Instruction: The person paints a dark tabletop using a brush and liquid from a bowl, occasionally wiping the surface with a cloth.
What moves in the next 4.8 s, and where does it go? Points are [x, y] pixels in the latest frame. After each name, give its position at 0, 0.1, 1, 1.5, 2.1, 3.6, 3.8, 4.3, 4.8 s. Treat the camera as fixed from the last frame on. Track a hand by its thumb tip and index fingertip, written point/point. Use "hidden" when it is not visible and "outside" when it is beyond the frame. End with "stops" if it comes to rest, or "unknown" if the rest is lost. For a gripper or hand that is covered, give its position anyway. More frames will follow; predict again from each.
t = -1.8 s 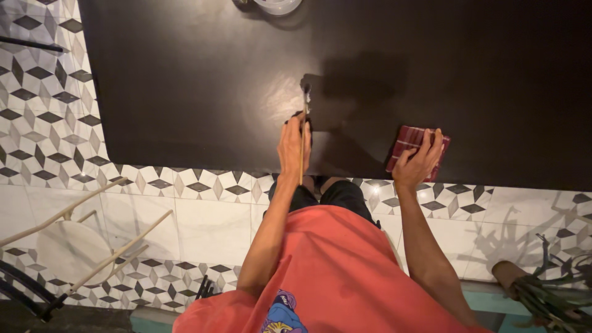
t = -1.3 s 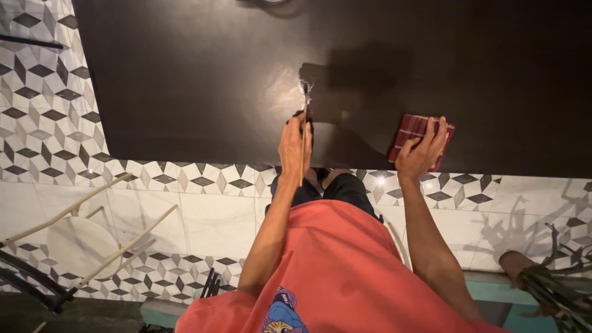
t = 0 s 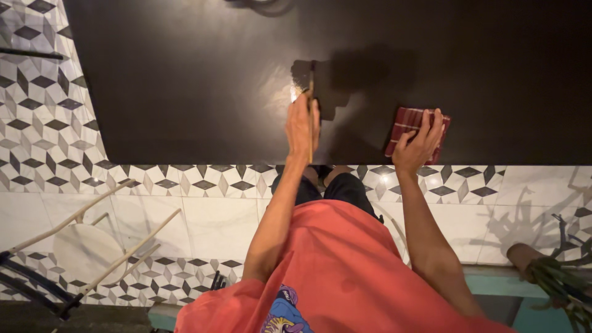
wooden-handled paintbrush: [311, 111] [304, 111] [291, 110] [327, 105] [334, 101] [300, 102] [323, 112] [305, 114] [293, 118]
left hand: [315, 104]/[310, 95] [307, 101]/[303, 93] [295, 96]/[289, 91] [330, 94]/[327, 87] [338, 90]/[334, 85] [303, 92]/[299, 83] [328, 98]/[325, 90] [310, 102]/[305, 96] [295, 107]/[291, 99]
right hand: [413, 132]/[427, 111] [413, 133]/[427, 111] [403, 132]/[416, 109] [386, 126]/[400, 103] [378, 122]/[387, 97] [377, 117]/[385, 92] stops

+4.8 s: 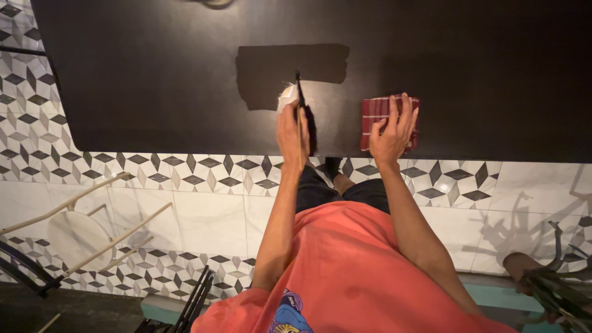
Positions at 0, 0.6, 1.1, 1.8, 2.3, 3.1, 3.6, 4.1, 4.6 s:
wooden-handled paintbrush: [299, 122] [302, 127] [322, 134] [321, 135] [328, 139] [312, 135] [323, 141] [320, 138] [304, 129]
left hand: [301, 111]/[298, 103] [306, 116]/[302, 106] [327, 120]/[323, 114] [325, 122]/[322, 115] [332, 127]/[330, 119] [315, 125]/[312, 117] [328, 130]/[325, 123] [324, 129]/[322, 119] [308, 120]/[306, 112]

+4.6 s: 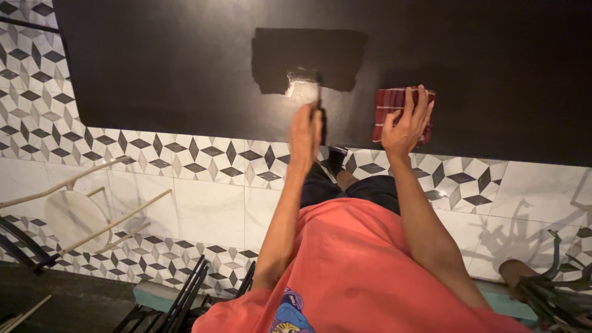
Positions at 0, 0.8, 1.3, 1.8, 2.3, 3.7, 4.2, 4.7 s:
wooden-handled paintbrush: [314, 122] [331, 109] [321, 95] [306, 94] [363, 106] [294, 98] [295, 88] [313, 97]
left hand: [319, 112]/[316, 104] [336, 101]/[333, 94] [326, 86]/[321, 75] [310, 84]/[307, 75] [371, 94]/[367, 89] [297, 90]/[294, 83] [298, 78]/[295, 70] [315, 92]/[312, 81]
right hand: [397, 113]/[410, 87] [418, 117]/[432, 95] [431, 121]/[446, 99] stops

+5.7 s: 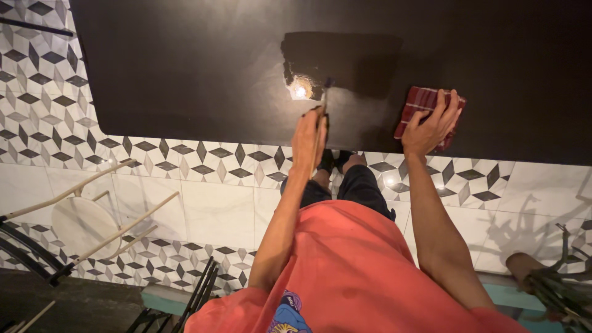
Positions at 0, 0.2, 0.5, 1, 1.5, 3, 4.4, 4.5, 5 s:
wooden-handled paintbrush: [320, 126] [293, 124] [315, 130] [310, 127] [330, 128] [354, 139] [325, 140] [317, 139] [341, 146]
left hand: [324, 120]/[321, 112] [296, 116]/[293, 108] [320, 119]/[319, 112] [315, 119]/[310, 111] [334, 119]/[330, 113] [360, 130]/[358, 122] [328, 130]/[324, 123] [320, 127]/[317, 121] [346, 137]/[341, 135]
right hand: [426, 113]/[441, 92] [427, 112]/[442, 90] [427, 112]/[441, 90] [422, 108]/[437, 87] [417, 113]/[428, 90] [414, 110]/[425, 86] stops

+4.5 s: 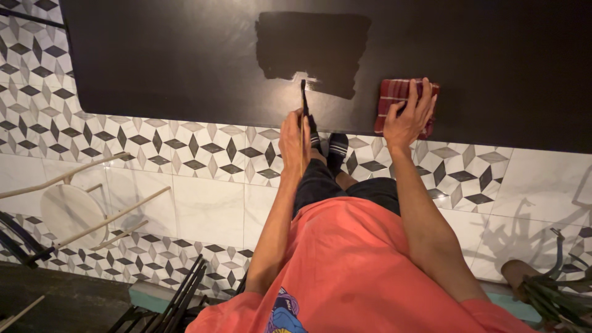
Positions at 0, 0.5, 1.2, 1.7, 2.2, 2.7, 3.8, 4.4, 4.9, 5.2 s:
wooden-handled paintbrush: [302, 130] [327, 139] [297, 123] [296, 117] [327, 129] [338, 144] [318, 137] [291, 124] [295, 122] [308, 124]
left hand: [306, 118]/[303, 112] [332, 130]/[328, 128] [299, 112]/[296, 105] [297, 105]/[295, 99] [332, 119]/[329, 113] [344, 135]/[341, 130] [322, 127]/[319, 122] [293, 113]/[289, 106] [297, 111]/[293, 104] [312, 115]/[310, 106]
right hand: [402, 104]/[413, 81] [402, 104]/[413, 81] [404, 104]/[415, 81] [404, 104]/[415, 80] [404, 105]/[415, 81] [403, 103]/[414, 81] [404, 103]/[414, 81] [409, 104]/[419, 81] [413, 105]/[427, 82] [418, 105]/[433, 84]

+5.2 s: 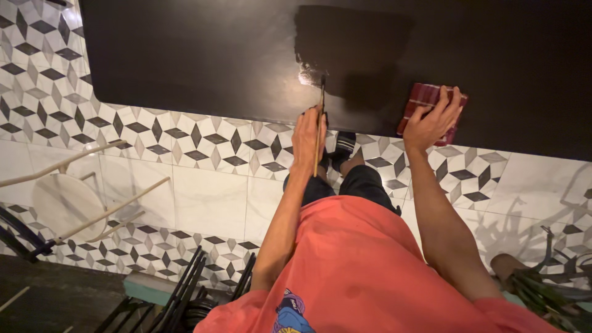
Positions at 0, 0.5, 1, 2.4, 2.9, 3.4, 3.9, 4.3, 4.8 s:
wooden-handled paintbrush: [319, 126] [309, 120] [298, 108] [307, 87] [301, 73] [304, 65] [299, 84] [294, 97] [300, 105]
left hand: [324, 118]/[321, 108] [314, 111]/[310, 103] [302, 101]/[299, 94] [310, 76]/[306, 68] [304, 62]/[299, 54] [308, 54]/[305, 45] [302, 74]/[298, 66] [296, 86]/[292, 79] [304, 96]/[300, 87]
right hand: [427, 108]/[444, 87] [430, 109]/[446, 88] [431, 110]/[445, 90] [425, 101]/[443, 79] [426, 102]/[443, 79] [425, 103]/[443, 82] [425, 100]/[443, 79] [426, 97]/[444, 77] [427, 94]/[445, 73]

